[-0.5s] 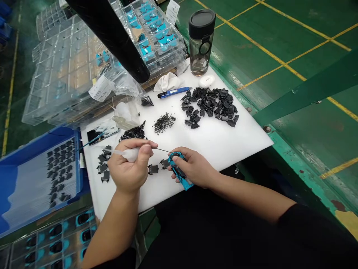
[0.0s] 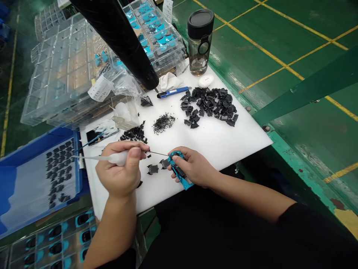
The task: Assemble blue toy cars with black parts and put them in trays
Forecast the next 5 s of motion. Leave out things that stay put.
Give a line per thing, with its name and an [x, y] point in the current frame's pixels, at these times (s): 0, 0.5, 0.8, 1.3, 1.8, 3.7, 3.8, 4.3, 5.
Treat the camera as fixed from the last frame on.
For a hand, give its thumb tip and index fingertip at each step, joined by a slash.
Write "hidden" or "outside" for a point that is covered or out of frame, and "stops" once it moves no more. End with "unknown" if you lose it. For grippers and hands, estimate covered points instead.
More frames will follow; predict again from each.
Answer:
blue toy car body: [180, 170] [180, 170] [180, 170] [180, 169] [181, 170] [190, 159] [193, 159] [193, 163] [196, 159]
white needle-tip glue bottle: [117, 158] [124, 159] [131, 158] [45, 118] [119, 130] [123, 113] stops
thin blue brush: [93, 140] [93, 140] [93, 140] [93, 140] [93, 140] [93, 140] [93, 140] [96, 137] [71, 139]
left hand: [140, 145]/[139, 146] [143, 147]/[143, 148] [147, 147]/[147, 148] [52, 108]/[62, 110] [118, 127]/[122, 126] [73, 170]/[77, 170] [74, 164]/[77, 163] [76, 143]/[82, 143] [48, 139]/[53, 143]
right hand: [170, 157]/[169, 157] [171, 157]/[169, 156] [172, 156]/[169, 156] [171, 154]/[170, 156] [172, 154]/[170, 155] [180, 142]/[180, 138] [182, 142]/[182, 138] [178, 157]/[187, 144] [189, 141]/[180, 145]

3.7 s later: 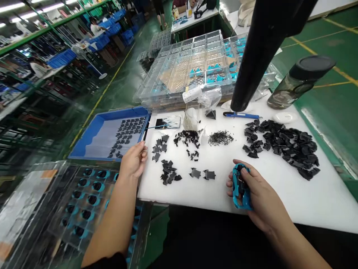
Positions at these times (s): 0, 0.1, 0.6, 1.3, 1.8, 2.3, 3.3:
blue toy car body: [241, 187] [244, 188] [249, 193] [253, 191] [235, 188] stops
thin blue brush: [159, 126] [159, 126] [160, 125] [151, 120] [145, 123] [193, 174] [208, 177]
left hand: [145, 142]/[145, 143] [149, 139]/[149, 138] [149, 124]/[151, 126] [141, 115]/[141, 119] [131, 121]/[133, 125] [182, 168]/[178, 169] [193, 174]/[190, 173]
right hand: [239, 166]/[235, 161] [242, 166]/[236, 162] [239, 179]/[243, 170] [253, 170]/[235, 168] [236, 168]/[218, 168] stops

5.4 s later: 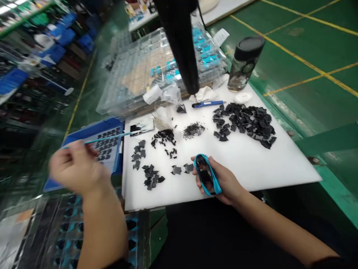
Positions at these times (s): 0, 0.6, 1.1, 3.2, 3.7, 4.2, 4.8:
blue toy car body: [206, 176] [210, 170] [211, 171] [211, 172] [211, 170] [225, 170] [246, 171]
thin blue brush: [106, 138] [127, 136] [132, 134] stops
small blue car door panels: hidden hidden hidden hidden hidden [182, 148] [206, 150]
left hand: [79, 141]/[82, 154] [120, 146]/[118, 146] [177, 160]/[177, 160] unknown
right hand: [206, 154]/[194, 161] [213, 151]/[196, 153] [214, 151]/[197, 152] [217, 152]/[194, 158] [216, 151]/[194, 157] [231, 150]/[211, 150] [254, 153]/[233, 149]

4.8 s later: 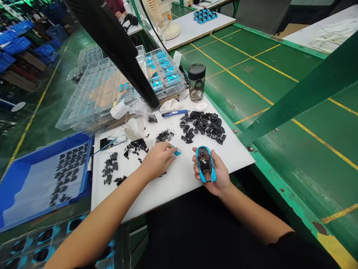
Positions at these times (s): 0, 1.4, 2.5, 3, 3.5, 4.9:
blue toy car body: [205, 164] [176, 180] [179, 180] [176, 181] [170, 182] [168, 179]
small blue car door panels: [177, 152] [167, 152] stops
left hand: [173, 154]/[176, 149] [166, 165]/[170, 165] [137, 173]/[140, 172] [146, 167]/[148, 166] [160, 183]/[163, 176] [162, 185]/[160, 161]
right hand: [210, 149]/[194, 149] [175, 160]/[165, 172] [178, 162]/[167, 169] [175, 162]/[164, 170] [169, 165]/[162, 178] [163, 192]/[160, 177]

